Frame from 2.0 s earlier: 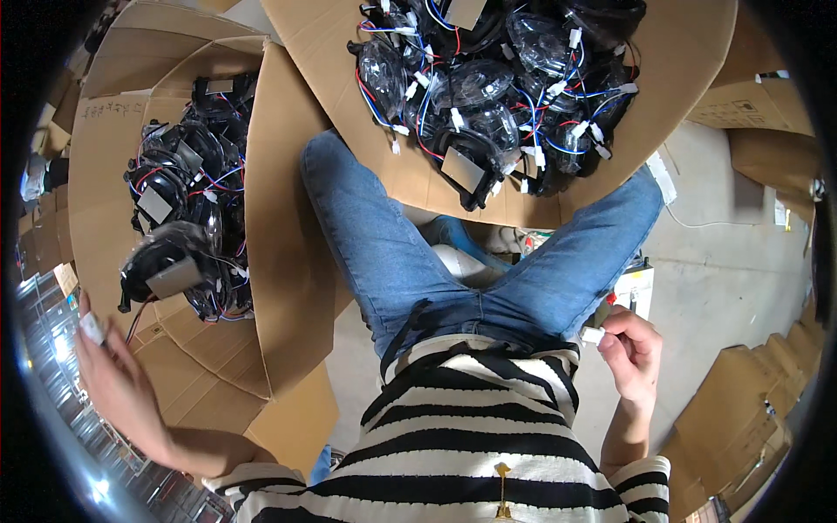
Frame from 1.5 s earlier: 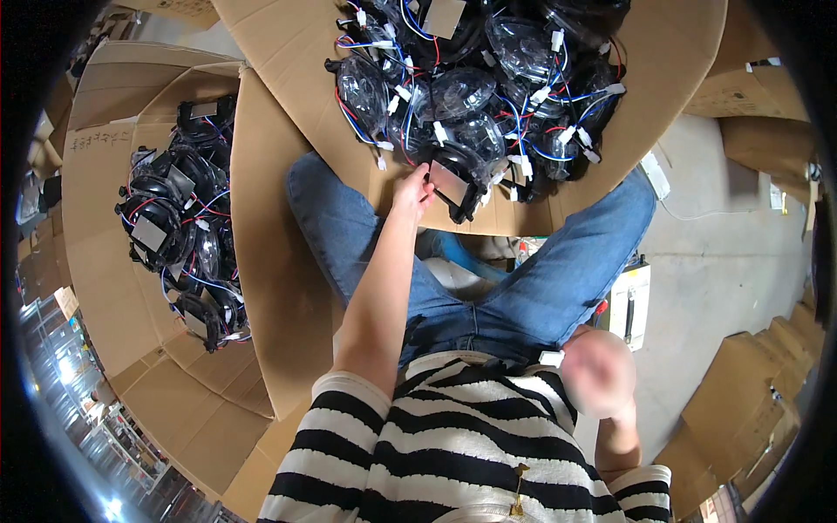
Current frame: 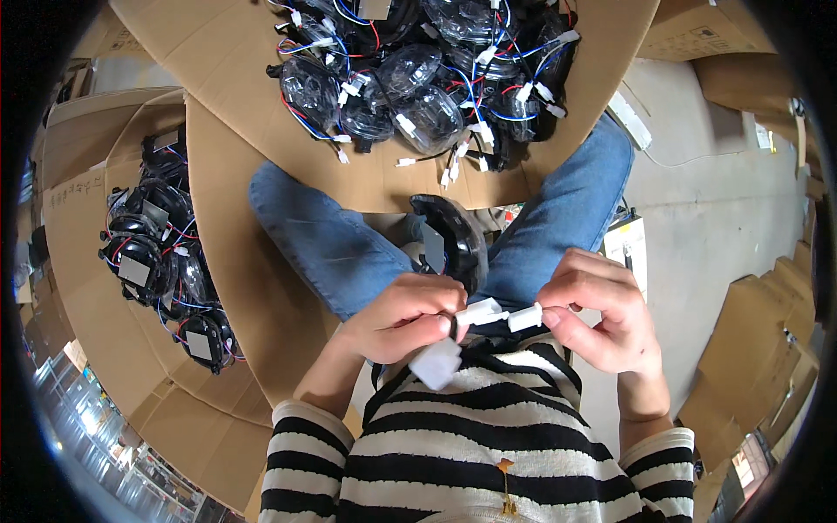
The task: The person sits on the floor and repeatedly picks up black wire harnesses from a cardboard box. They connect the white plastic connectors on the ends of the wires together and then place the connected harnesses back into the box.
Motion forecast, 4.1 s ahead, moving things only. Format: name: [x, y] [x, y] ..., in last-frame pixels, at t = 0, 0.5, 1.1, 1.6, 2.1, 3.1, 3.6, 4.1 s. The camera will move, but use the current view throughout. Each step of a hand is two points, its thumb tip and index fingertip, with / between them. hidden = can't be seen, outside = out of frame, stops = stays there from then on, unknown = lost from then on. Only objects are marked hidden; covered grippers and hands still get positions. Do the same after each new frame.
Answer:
white test plug with lead: [524, 318] [510, 339] [516, 300] [531, 327] [532, 343] [533, 305] [527, 318] [524, 312]
black lamp with wire harness: [449, 241] [445, 245] [460, 246] [421, 219] [455, 223] [436, 223] [429, 227] [440, 230]
left hand: [449, 325]/[452, 333] [448, 348]/[438, 340] [469, 298]/[477, 320] [448, 311]/[480, 301] [469, 313]/[485, 300] [458, 302]/[475, 288] [452, 306]/[470, 294] [462, 317]/[474, 308]
right hand: [549, 316]/[546, 310] [535, 332]/[535, 330] [543, 306]/[542, 300] [552, 328]/[551, 324] [553, 343]/[550, 342] [556, 312]/[560, 315] [548, 324]/[551, 323] [539, 318]/[544, 314]

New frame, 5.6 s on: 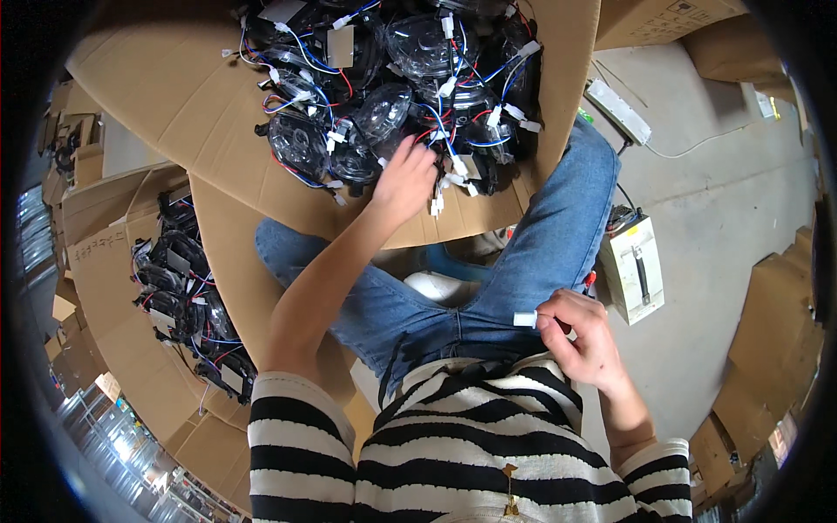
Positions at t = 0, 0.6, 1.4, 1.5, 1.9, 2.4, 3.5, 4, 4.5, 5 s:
white test plug with lead: [524, 319] [511, 329] [485, 332] [481, 333] [477, 335] [482, 345] [484, 320] [507, 295] [497, 350] [501, 319]
black lamp with wire harness: [421, 141] [408, 153] [387, 178] [389, 178] [425, 255] [422, 253] [425, 257] [434, 244] [414, 265] [428, 254]
left hand: [428, 181]/[426, 168] [412, 173]/[396, 156] [374, 171]/[364, 164] [375, 173]/[369, 170] [379, 220]/[403, 217] [438, 295]/[460, 282] [447, 322]/[473, 302] [435, 314]/[451, 272] [433, 329]/[447, 315] [441, 318]/[458, 304]
right hand: [544, 322]/[545, 324] [532, 331]/[532, 328] [502, 337]/[506, 334] [499, 338]/[503, 335] [498, 341]/[501, 337] [507, 348]/[504, 344] [504, 334]/[504, 329] [522, 303]/[519, 301] [511, 350]/[511, 344] [515, 325]/[523, 323]

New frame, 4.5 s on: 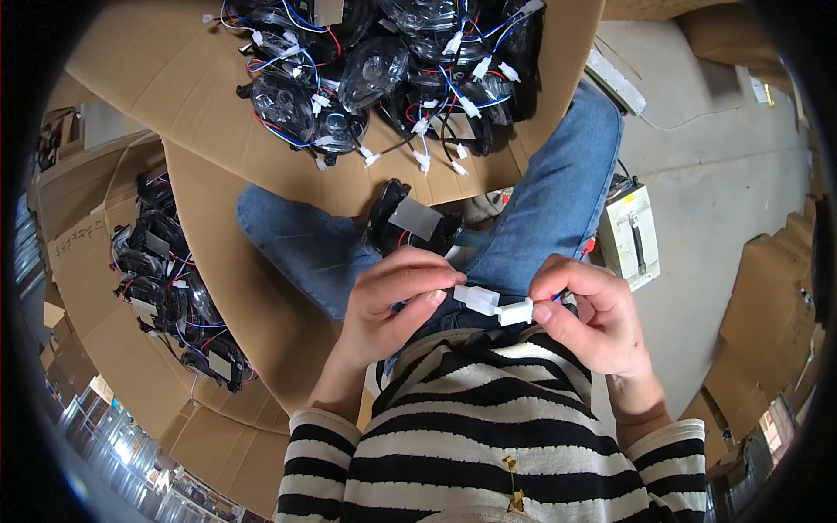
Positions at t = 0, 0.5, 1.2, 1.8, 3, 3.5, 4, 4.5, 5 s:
white test plug with lead: [515, 312] [518, 278] [541, 274] [525, 268] [516, 247] stops
black lamp with wire harness: [413, 224] [425, 210] [139, 329] [177, 346] stops
black lamp with wire harness: hidden hidden [429, 119] [429, 119] [429, 119] [423, 116] [428, 110] [426, 135] [402, 209]
left hand: [440, 293]/[455, 277] [447, 280]/[467, 263] [84, 399]/[71, 389] [383, 128]/[362, 142] [451, 131]/[417, 113] [429, 135]/[408, 131] [427, 131]/[418, 129] [404, 105]/[396, 112] [339, 106]/[353, 76]
right hand: [531, 312]/[532, 305] [533, 285]/[541, 282] [560, 280]/[562, 279] [544, 272]/[542, 272] [534, 252]/[532, 247] [537, 251]/[535, 247] [536, 254]/[536, 252] stops

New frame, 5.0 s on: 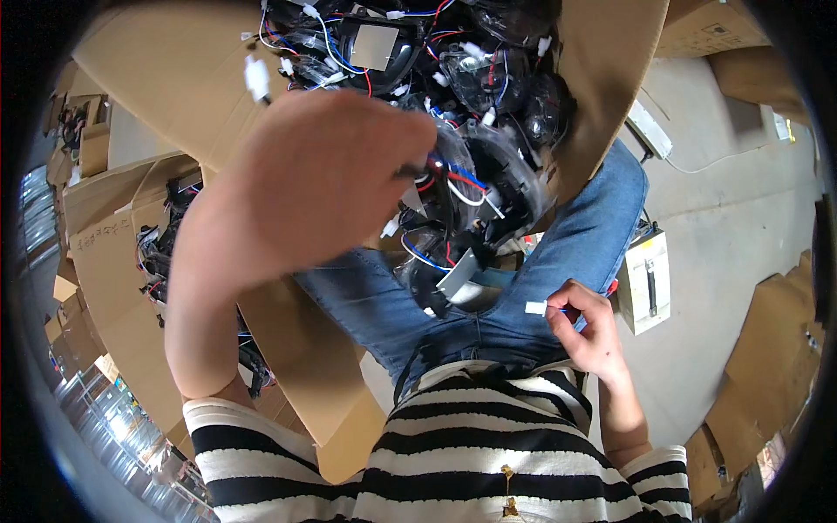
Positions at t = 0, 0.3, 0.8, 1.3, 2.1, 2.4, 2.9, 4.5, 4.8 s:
white test plug with lead: [535, 309] [534, 314] [529, 317] [525, 340] [530, 380] [523, 377] [525, 358] hidden [580, 326]
black lamp with wire harness: [438, 272] [441, 266] [456, 253] [473, 281] [452, 300] [451, 286] [444, 277] [434, 296] [427, 296]
black lamp with wire harness: [505, 186] [496, 205] [498, 212] stops
left hand: [388, 181]/[402, 151] [426, 132]/[435, 92] [478, 245]/[455, 243] [454, 292]/[450, 295] [464, 371]/[468, 374] [474, 375]/[478, 368] [475, 352]/[491, 337] [454, 324]/[469, 312] [464, 331]/[481, 319]
right hand: [552, 314]/[552, 313] [552, 318]/[552, 318] [546, 321]/[546, 319] [541, 344]/[540, 341] [543, 382]/[543, 380] [539, 380]/[538, 376] [544, 366]/[546, 364] unknown

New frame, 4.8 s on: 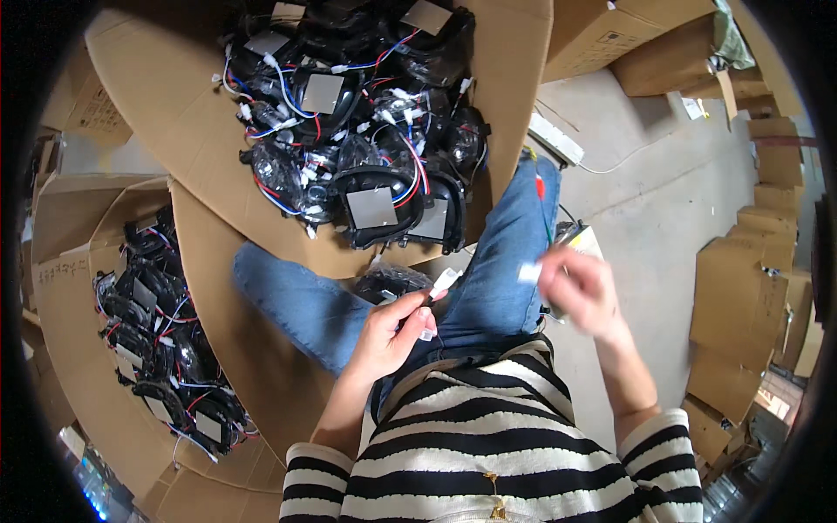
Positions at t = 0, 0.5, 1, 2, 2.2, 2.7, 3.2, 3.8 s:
white test plug with lead: [530, 273] [482, 324] [474, 340] [481, 322] [486, 320] [479, 322] [471, 333] [471, 319]
black lamp with wire harness: [392, 284] [393, 288] [409, 285] [146, 365] stops
black lamp with wire harness: [375, 205] [375, 205] [375, 205] [375, 205] [372, 197] [406, 254] [398, 269] [398, 282]
left hand: [429, 315]/[442, 302] [421, 343]/[437, 340] [421, 353]/[424, 370] [290, 307]/[274, 284] [414, 213]/[401, 189] [384, 254]/[393, 261] [414, 292]/[420, 265] [439, 347]/[446, 341]
right hand: [541, 274]/[536, 274] [501, 321]/[499, 315] [498, 342]/[497, 330] [500, 320]/[503, 318] [502, 321]/[506, 318] [497, 322]/[500, 317] [491, 329]/[492, 323] [494, 313]/[491, 307]

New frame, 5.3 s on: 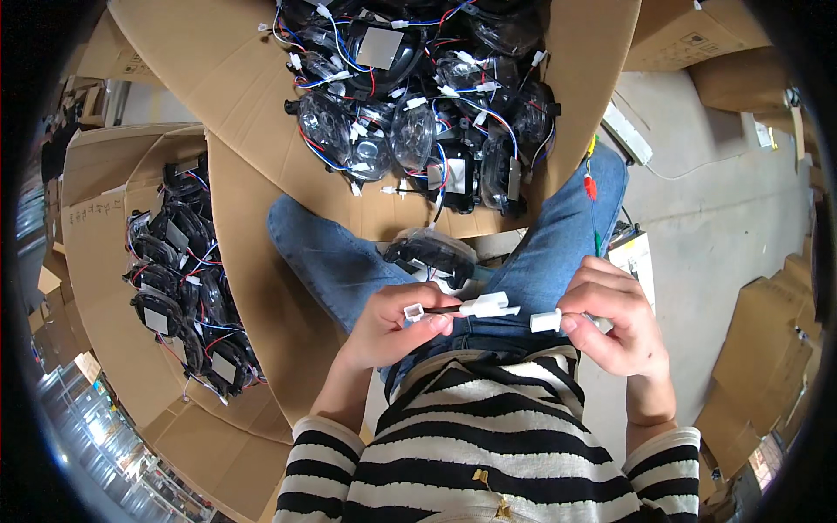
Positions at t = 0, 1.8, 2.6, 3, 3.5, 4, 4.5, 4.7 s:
white test plug with lead: [545, 322] [562, 313] [555, 325] [537, 316] [530, 309] [536, 318] [536, 298] [536, 280]
black lamp with wire harness: [432, 256] [199, 338] [199, 310] stops
black lamp with wire harness: [500, 169] [500, 169] [519, 183] [496, 200] [478, 241] [472, 238] [487, 244] [484, 235]
left hand: [442, 317]/[460, 300] [135, 411]/[131, 399] [530, 151]/[527, 163] [493, 201]/[504, 207] [498, 299]/[518, 275] [492, 332]/[511, 310] [497, 310]/[517, 291] [508, 295]/[527, 278]
right hand: [566, 322]/[566, 319] [581, 315]/[583, 311] [574, 329]/[575, 324] [556, 320]/[558, 314] [551, 312]/[551, 307] [558, 320]/[559, 317] [558, 305]/[565, 300] [555, 288]/[560, 283]

